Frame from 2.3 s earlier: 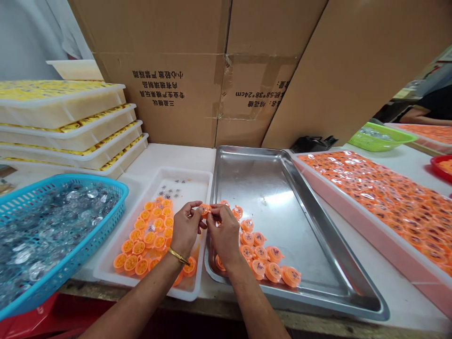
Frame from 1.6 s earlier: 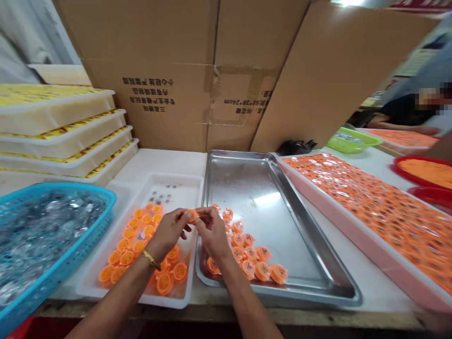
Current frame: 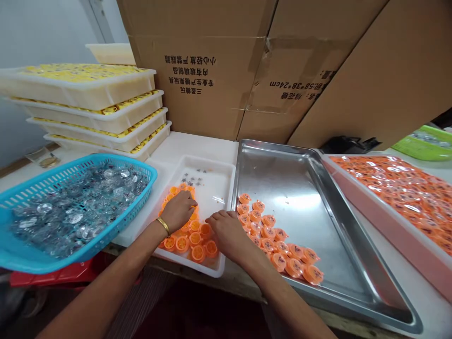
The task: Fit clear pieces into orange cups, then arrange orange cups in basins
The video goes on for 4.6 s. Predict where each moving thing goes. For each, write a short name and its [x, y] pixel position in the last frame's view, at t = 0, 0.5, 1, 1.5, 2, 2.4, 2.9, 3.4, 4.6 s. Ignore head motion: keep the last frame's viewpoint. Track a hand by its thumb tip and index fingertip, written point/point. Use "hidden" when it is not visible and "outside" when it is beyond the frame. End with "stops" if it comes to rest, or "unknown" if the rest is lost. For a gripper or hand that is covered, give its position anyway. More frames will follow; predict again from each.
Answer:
orange plastic cup: [206, 230] [211, 219] [224, 218] [232, 216] [230, 217] [228, 218] [222, 218] stops
small clear plastic piece: hidden hidden hidden [212, 201] hidden hidden hidden hidden [205, 213]
left hand: [193, 206]/[197, 208] [185, 181]/[189, 184] [207, 183]/[204, 180] [212, 196]/[215, 195] [206, 219]/[225, 210] [204, 216]/[219, 206] [217, 215]/[217, 212] unknown
right hand: [213, 231]/[205, 226] [214, 223]/[209, 218] [223, 221]/[221, 213] [228, 219]/[230, 209] [226, 220]/[225, 210] [225, 222]/[227, 207] [218, 225]/[221, 207] [220, 225]/[222, 210] [225, 224]/[222, 209]

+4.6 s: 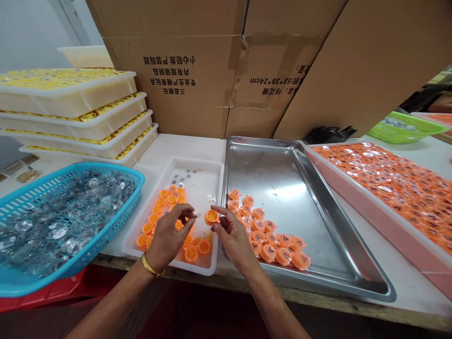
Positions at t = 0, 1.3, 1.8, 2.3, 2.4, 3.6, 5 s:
orange plastic cup: [212, 217] [204, 219] [203, 217] [202, 221] [206, 217] [210, 215] [320, 264]
small clear plastic piece: [194, 214] [191, 213] [200, 212] [202, 217] [205, 214] [213, 213] hidden
left hand: [194, 218]/[193, 212] [191, 211]/[196, 204] [202, 211]/[204, 209] [206, 215]/[204, 210] [209, 215]/[206, 214] [213, 218]/[206, 209] [183, 188]/[182, 188]
right hand: [214, 222]/[211, 208] [206, 224]/[202, 208] [204, 222]/[201, 211] [204, 217]/[204, 209] [206, 217]/[208, 206] [215, 215]/[215, 207] unknown

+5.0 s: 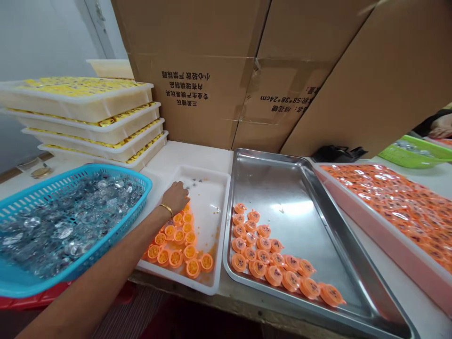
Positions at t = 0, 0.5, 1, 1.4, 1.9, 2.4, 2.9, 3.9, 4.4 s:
orange plastic cup: hidden hidden [191, 202] [191, 201] [203, 206] [225, 227] [228, 226] [222, 223] [222, 226]
left hand: [188, 197]/[188, 196] [197, 199]/[198, 202] [179, 196]/[182, 196] [180, 192]/[184, 192] [191, 195]/[195, 195] [214, 212]/[214, 210] [211, 212]/[214, 211] [217, 222]/[216, 214] unknown

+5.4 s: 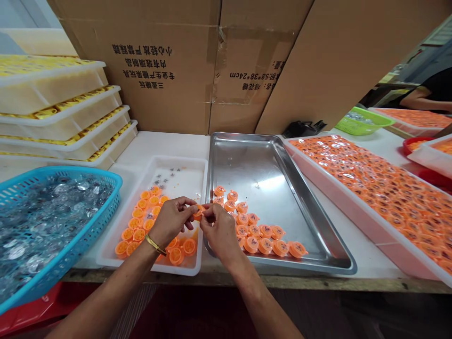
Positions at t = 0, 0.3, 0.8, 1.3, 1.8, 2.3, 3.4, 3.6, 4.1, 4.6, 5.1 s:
orange plastic cup: [198, 211] [197, 211] [197, 211] [197, 212] [199, 217] [302, 224] [288, 235] stops
orange plastic cup: hidden hidden hidden hidden hidden hidden [162, 200] [162, 200] [179, 194] [181, 197] [185, 200]
left hand: [200, 206]/[198, 208] [199, 206]/[198, 208] [197, 206]/[195, 206] [198, 206]/[199, 210] [200, 214]/[195, 215] [192, 211]/[190, 208] [139, 189]/[147, 187] [146, 187]/[153, 185] [154, 187]/[156, 188] [153, 182]/[158, 181] [179, 177]/[179, 179]
right hand: [205, 215]/[203, 218] [205, 215]/[203, 217] [202, 214]/[201, 218] [202, 216]/[202, 217] [199, 213]/[200, 207] [297, 218]/[293, 213] [179, 202]/[166, 197] [171, 199]/[158, 197] [181, 195]/[183, 191] [185, 198]/[180, 195] [196, 200]/[187, 200]

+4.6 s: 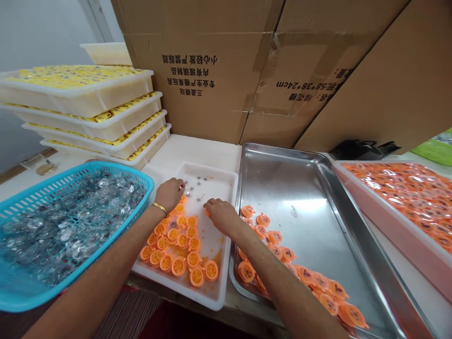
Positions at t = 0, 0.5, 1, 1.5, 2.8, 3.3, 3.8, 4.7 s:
orange plastic cup: [208, 211] [212, 215] [212, 215] [210, 210] [223, 220] [224, 222] [226, 219] [303, 233]
small clear plastic piece: hidden [207, 191] [206, 194] [205, 196] [221, 217] [222, 219] [225, 216] [304, 232]
left hand: [182, 190]/[187, 189] [210, 191]/[209, 192] [207, 195]/[209, 198] [203, 199]/[208, 198] [222, 216]/[219, 211] [221, 216]/[224, 217] [227, 217]/[227, 213] [200, 204]/[199, 201]
right hand: [211, 212]/[206, 208] [223, 218]/[213, 215] [222, 217]/[213, 213] [219, 209]/[215, 209] [227, 224]/[230, 227] [229, 226]/[230, 228] [227, 220]/[228, 212] [303, 233]/[298, 226]

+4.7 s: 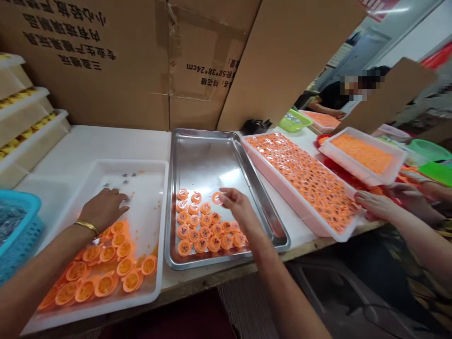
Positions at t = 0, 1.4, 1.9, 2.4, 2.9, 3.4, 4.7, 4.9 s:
orange plastic cup: [218, 198] [221, 216] stops
orange plastic cup: hidden [123, 219] [131, 213] [142, 218] [140, 220] [138, 222] [128, 215] [127, 215]
small clear plastic piece: hidden [88, 206] [98, 211] [98, 211] [92, 208] [117, 215] [125, 212] [125, 213]
left hand: [127, 205]/[127, 202] [84, 203]/[85, 205] [97, 210]/[100, 203] [97, 214]/[101, 208] [98, 213]/[99, 204] [117, 218]/[123, 212] [125, 212]/[128, 208] [127, 212]/[129, 210]
right hand: [215, 198]/[214, 194] [127, 217]/[125, 215] [140, 209]/[123, 208] [153, 211]/[143, 211] [149, 213]/[143, 212] [147, 213]/[140, 212] [137, 214]/[132, 215] [136, 215]/[133, 217]

